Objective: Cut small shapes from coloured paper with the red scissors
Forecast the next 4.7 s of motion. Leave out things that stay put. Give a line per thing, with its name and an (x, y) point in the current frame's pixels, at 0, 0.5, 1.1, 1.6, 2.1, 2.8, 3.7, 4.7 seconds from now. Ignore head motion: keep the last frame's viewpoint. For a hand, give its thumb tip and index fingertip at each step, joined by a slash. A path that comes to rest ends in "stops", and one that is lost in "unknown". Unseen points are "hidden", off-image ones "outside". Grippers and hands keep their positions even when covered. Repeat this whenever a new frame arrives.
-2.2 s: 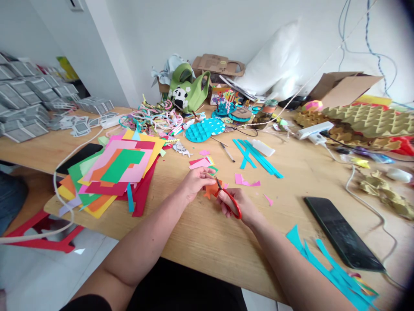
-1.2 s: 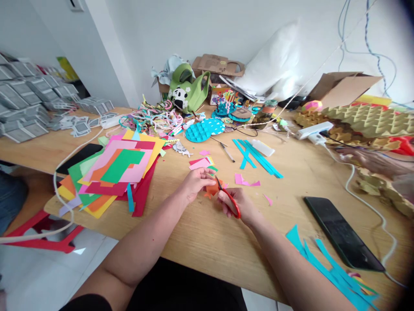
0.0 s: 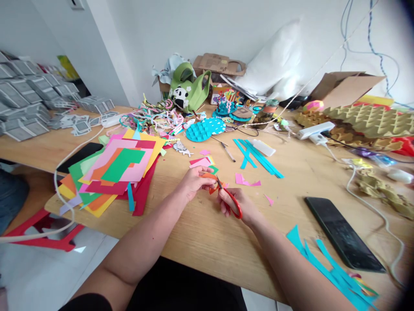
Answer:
small orange paper piece: (209, 179) (209, 179) (209, 179) (209, 179) (209, 179) (210, 184) (212, 188) (213, 189)

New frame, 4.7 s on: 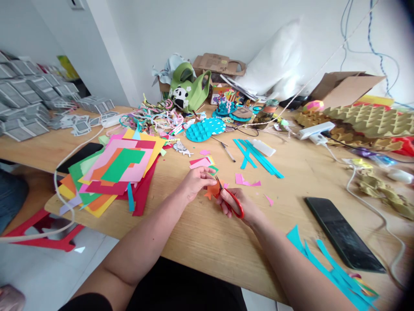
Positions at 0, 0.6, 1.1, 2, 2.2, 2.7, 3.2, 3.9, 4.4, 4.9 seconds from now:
red scissors: (229, 195) (229, 195) (229, 196) (238, 191) (233, 193) (237, 192) (238, 192) (212, 210) (235, 187) (236, 187)
small orange paper piece: (213, 189) (213, 189) (214, 188) (209, 184) (208, 184) (197, 174) (196, 154) (200, 151) stops
left hand: (218, 183)/(215, 173) (218, 182)/(215, 173) (218, 182)/(214, 173) (214, 178)/(211, 170) (213, 177)/(209, 169) (199, 168)/(196, 162) (199, 149)/(195, 144) (193, 160)/(195, 154) (198, 168)/(204, 164) (195, 170)/(197, 164)
right hand: (219, 189)/(218, 205) (218, 189)/(219, 205) (218, 189)/(218, 204) (226, 180)/(230, 193) (224, 185)/(229, 190) (230, 183)/(237, 189) (232, 183)/(236, 189) (213, 211)/(215, 210) (239, 184)/(239, 184) (239, 183)/(240, 185)

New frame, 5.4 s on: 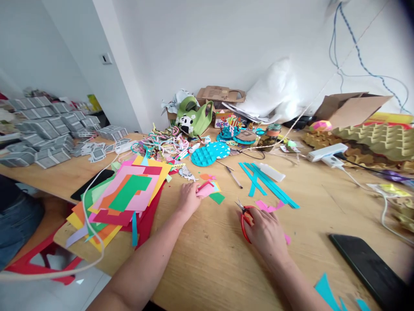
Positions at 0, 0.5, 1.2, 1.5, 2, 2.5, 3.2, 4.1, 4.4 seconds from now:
red scissors: (245, 219) (245, 221) (244, 221) (251, 223) (254, 223) (250, 224) (244, 228) (237, 235) (237, 233)
small pink paper rectangle: (206, 191) (206, 190) (206, 190) (216, 187) (238, 213) (231, 210) (226, 204) (217, 197) (218, 198)
left hand: (202, 196)/(201, 186) (202, 197)/(198, 192) (203, 193)/(199, 195) (208, 191)/(208, 192) (234, 218)/(230, 207) (235, 218)/(234, 212) (230, 209)/(227, 211) (226, 205)/(223, 207) (227, 205)/(224, 208)
right hand: (243, 213)/(246, 215) (241, 213)/(245, 214) (240, 214)/(242, 216) (237, 212)/(237, 214) (237, 213)/(242, 216) (235, 213)/(236, 213) (228, 217)/(234, 228) (222, 221)/(224, 239) (222, 221)/(225, 236)

